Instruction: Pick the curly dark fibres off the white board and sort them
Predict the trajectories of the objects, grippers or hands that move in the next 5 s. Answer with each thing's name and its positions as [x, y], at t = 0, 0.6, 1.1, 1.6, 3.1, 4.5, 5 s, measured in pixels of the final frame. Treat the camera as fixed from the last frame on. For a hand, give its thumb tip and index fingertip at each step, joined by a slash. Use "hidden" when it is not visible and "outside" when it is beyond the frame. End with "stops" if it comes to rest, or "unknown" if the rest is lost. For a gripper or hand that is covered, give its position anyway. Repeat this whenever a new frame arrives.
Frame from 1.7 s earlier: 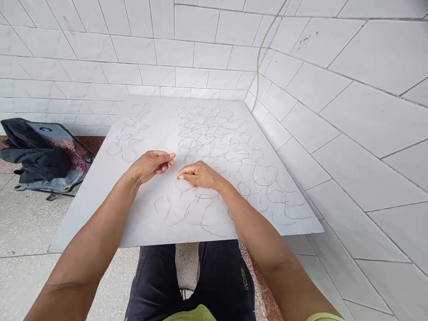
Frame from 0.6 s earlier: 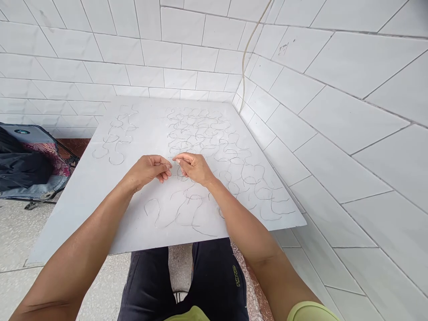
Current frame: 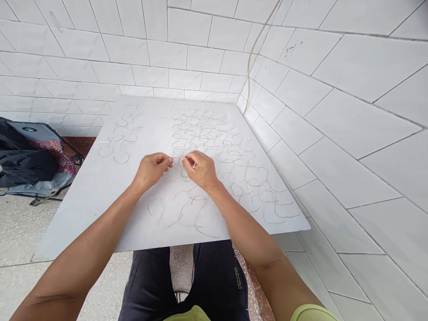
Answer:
left hand: [175, 159]/[172, 168] [181, 165]/[177, 174] [180, 162]/[175, 171] [179, 165]/[176, 173] [179, 170]/[175, 174] [175, 157]/[171, 166] [175, 160]/[170, 168]
right hand: [182, 158]/[184, 165] [184, 160]/[187, 171] [182, 159]/[178, 163] [183, 162]/[181, 165] [196, 155]/[192, 156] [178, 164]/[176, 169] [178, 161]/[177, 168]

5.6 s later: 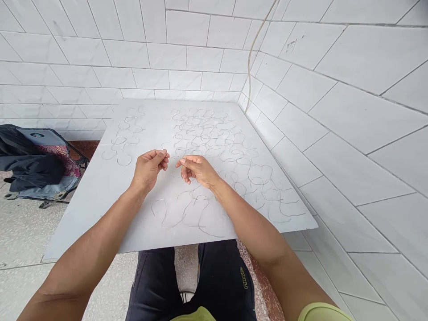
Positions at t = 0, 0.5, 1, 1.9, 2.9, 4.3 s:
curly dark fibre: [172, 159] [176, 160] [180, 158] [182, 158] [186, 163] [183, 162]
left hand: [169, 151]/[168, 159] [171, 152]/[172, 159] [173, 155]/[175, 159] [173, 153]/[175, 157] [186, 165]/[183, 167] [176, 157]/[176, 161]
right hand: [180, 159]/[177, 167] [183, 156]/[178, 164] [186, 154]/[184, 159] [187, 150]/[181, 158] [187, 152]/[191, 165] [186, 154]/[186, 158]

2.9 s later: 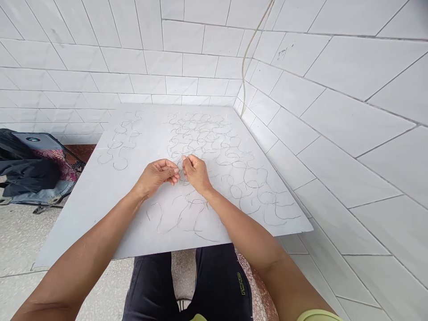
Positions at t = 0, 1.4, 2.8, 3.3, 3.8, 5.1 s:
curly dark fibre: [181, 168] [178, 166] [154, 168] [94, 191] [100, 195] [96, 177]
curly dark fibre: [154, 215] [154, 215] [154, 215] hidden hidden [149, 203]
left hand: [180, 170]/[178, 171] [171, 161]/[171, 165] unknown
right hand: [182, 156]/[187, 169] [182, 158]/[182, 162] [149, 161]/[152, 164] [94, 180]/[95, 175] [100, 180]/[101, 181] [153, 203]/[154, 201]

